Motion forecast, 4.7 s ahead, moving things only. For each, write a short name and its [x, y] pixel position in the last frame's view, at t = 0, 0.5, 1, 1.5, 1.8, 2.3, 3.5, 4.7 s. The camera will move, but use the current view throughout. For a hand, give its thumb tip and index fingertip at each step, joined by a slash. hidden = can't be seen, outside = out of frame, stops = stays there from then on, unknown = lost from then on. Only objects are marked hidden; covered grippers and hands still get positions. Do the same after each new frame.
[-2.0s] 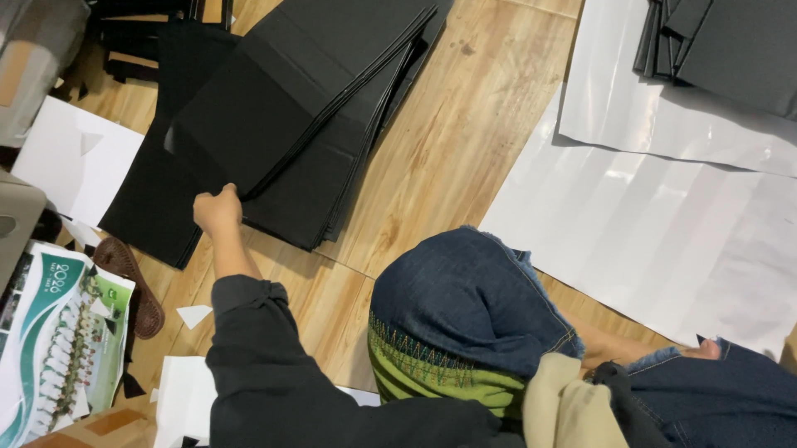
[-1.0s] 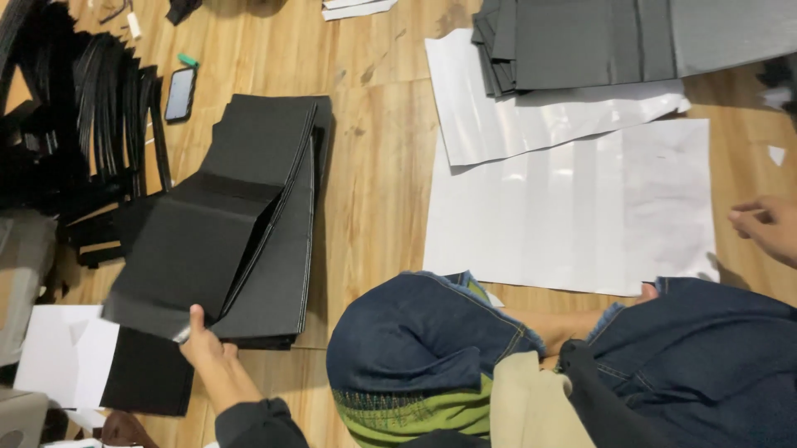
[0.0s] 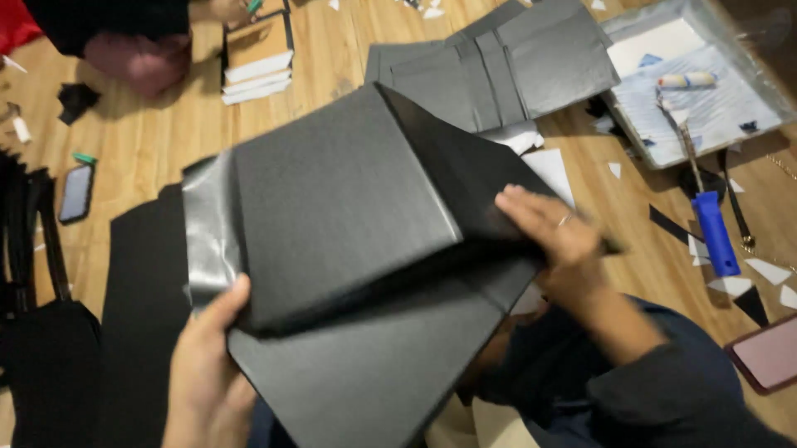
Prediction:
stack of black-wrapped cardboard covers: [380, 243] [414, 260] [434, 267] [414, 251] [418, 252] [417, 251] [407, 254] [401, 265]
left hand: [246, 279]/[254, 260] [256, 246]/[221, 237] [394, 275]/[401, 257] [388, 267]/[389, 232] [392, 272]/[392, 233] [394, 248]/[390, 237] [387, 240]/[388, 236] [373, 270]/[374, 231]
right hand: [519, 231]/[501, 202] [463, 270]/[439, 241] [483, 283]/[482, 259] [536, 258]/[554, 187] [547, 242]/[591, 176] [488, 263]/[487, 244] [517, 272]/[539, 238] [647, 190]/[647, 184]

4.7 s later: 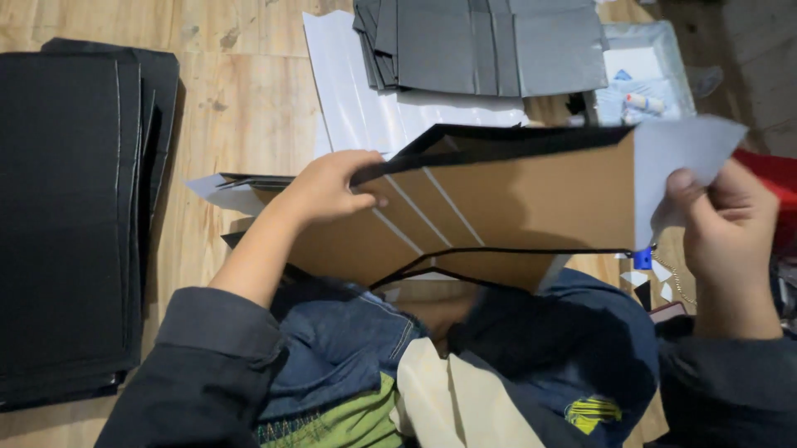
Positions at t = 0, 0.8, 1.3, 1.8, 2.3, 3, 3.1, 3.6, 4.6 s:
stack of black-wrapped cardboard covers: [417, 205] [424, 217] [420, 204] [431, 194] [420, 203] [413, 198] [405, 203] [409, 190] [406, 208]
left hand: [386, 204]/[389, 163] [394, 187]/[389, 171] [386, 199]/[392, 173] [372, 184]/[371, 160] [376, 200]/[376, 177] [355, 188]/[378, 161] [353, 183]/[380, 164] [356, 194]/[350, 159] [377, 221]/[388, 166]
right hand: [681, 175]/[677, 171] [538, 267]/[553, 256] [555, 200]/[596, 191] [530, 193]/[600, 174] [487, 226]/[492, 216] [625, 221]/[649, 192] [570, 228]/[560, 210] [409, 232]/[398, 227] [508, 206]/[551, 157]

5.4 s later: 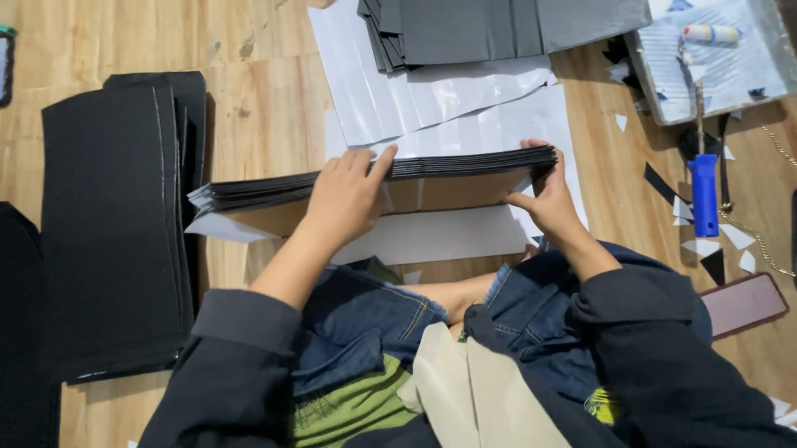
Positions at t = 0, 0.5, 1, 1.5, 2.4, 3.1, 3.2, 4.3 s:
stack of black-wrapped cardboard covers: [389, 187] [369, 193] [455, 64] [382, 174] [396, 187] [410, 173] [408, 178] [396, 183]
left hand: [376, 195]/[391, 151] [482, 172]/[488, 158] [405, 91]/[324, 34] [216, 179]/[197, 157] [285, 213]/[277, 188] [322, 165]/[316, 174] [317, 175]/[306, 177] [292, 197]/[272, 195]
right hand: [504, 195]/[535, 141] [506, 205]/[538, 148] [492, 194]/[542, 120] [502, 171]/[512, 159] [529, 175]/[533, 145] [531, 142]/[541, 135] [538, 153]/[549, 139] [482, 181]/[499, 160]

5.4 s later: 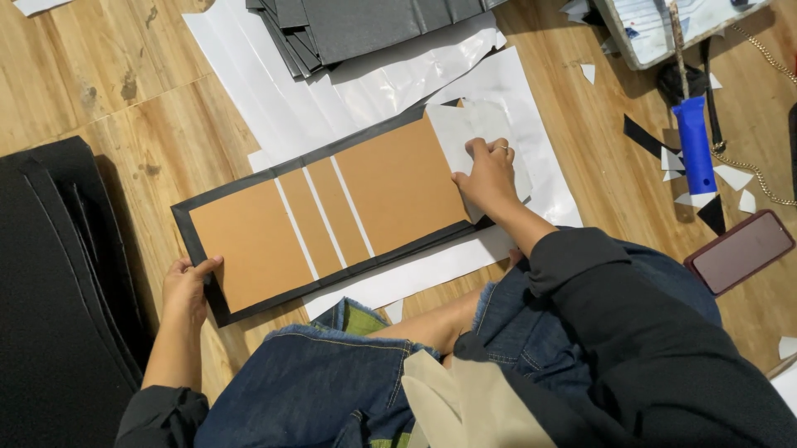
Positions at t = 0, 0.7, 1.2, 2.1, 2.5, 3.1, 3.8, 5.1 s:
stack of black-wrapped cardboard covers: [349, 212] [356, 212] [373, 204] [371, 206] [369, 205] [358, 205] [355, 210] [354, 213]
left hand: [231, 255]/[207, 255] [461, 191]/[471, 162] [487, 186]/[494, 166] [479, 190]/[483, 168] [469, 190]/[475, 170] [501, 186]/[496, 162] [491, 185]/[491, 162] [465, 181]/[478, 163]
right hand: [457, 177]/[472, 150] [513, 142]/[510, 137] [506, 130]/[505, 139] [500, 160]/[490, 152] [496, 167]/[488, 155] [504, 148]/[498, 147] [499, 149]/[493, 149] [497, 168]/[496, 154]

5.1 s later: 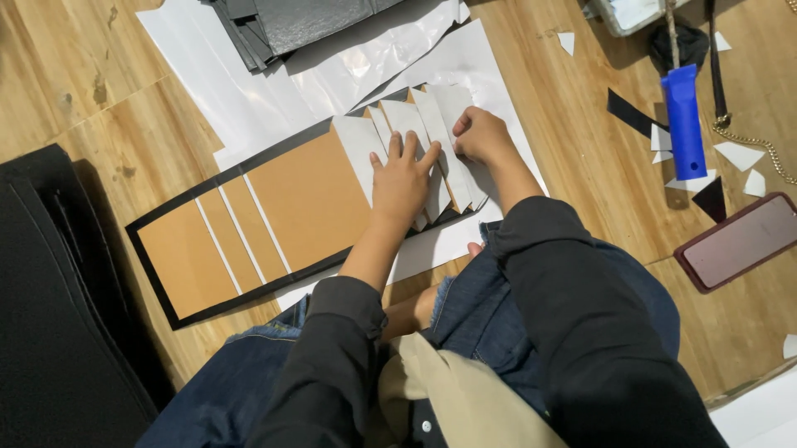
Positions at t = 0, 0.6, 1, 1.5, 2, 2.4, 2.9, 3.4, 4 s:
left hand: [422, 168]/[436, 148] [457, 181]/[453, 139] [459, 184]/[454, 147] [452, 174]/[447, 151] [449, 177]/[448, 150] [448, 178]/[451, 149] [431, 181]/[438, 153] [425, 182]/[426, 157] [434, 185]/[434, 149]
right hand: [459, 152]/[458, 136] [490, 129]/[489, 116] [477, 132]/[480, 118] [470, 140]/[479, 122] [456, 143]/[462, 139] [469, 149]/[463, 142] [462, 152]/[465, 143] [446, 155]/[472, 137] [460, 141]/[481, 127]

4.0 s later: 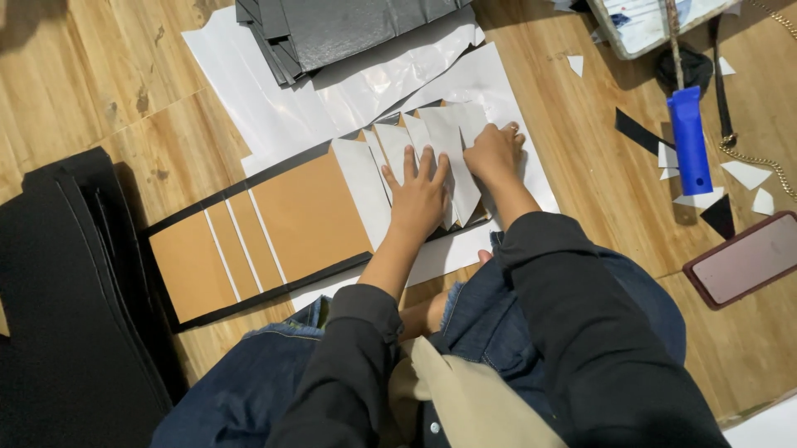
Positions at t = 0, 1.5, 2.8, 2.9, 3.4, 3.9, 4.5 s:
stack of black-wrapped cardboard covers: [318, 214] [314, 215] [328, 206] [331, 204] stops
left hand: [443, 192]/[445, 159] [443, 190]/[445, 158] [474, 178]/[495, 160] [482, 177]/[503, 157] [492, 175]/[510, 148] [484, 157]/[495, 149] [490, 168]/[504, 140]
right hand: [469, 152]/[489, 140] [490, 148]/[492, 143] [510, 125]/[506, 117] [514, 121]/[513, 112] [516, 121]/[518, 113] stops

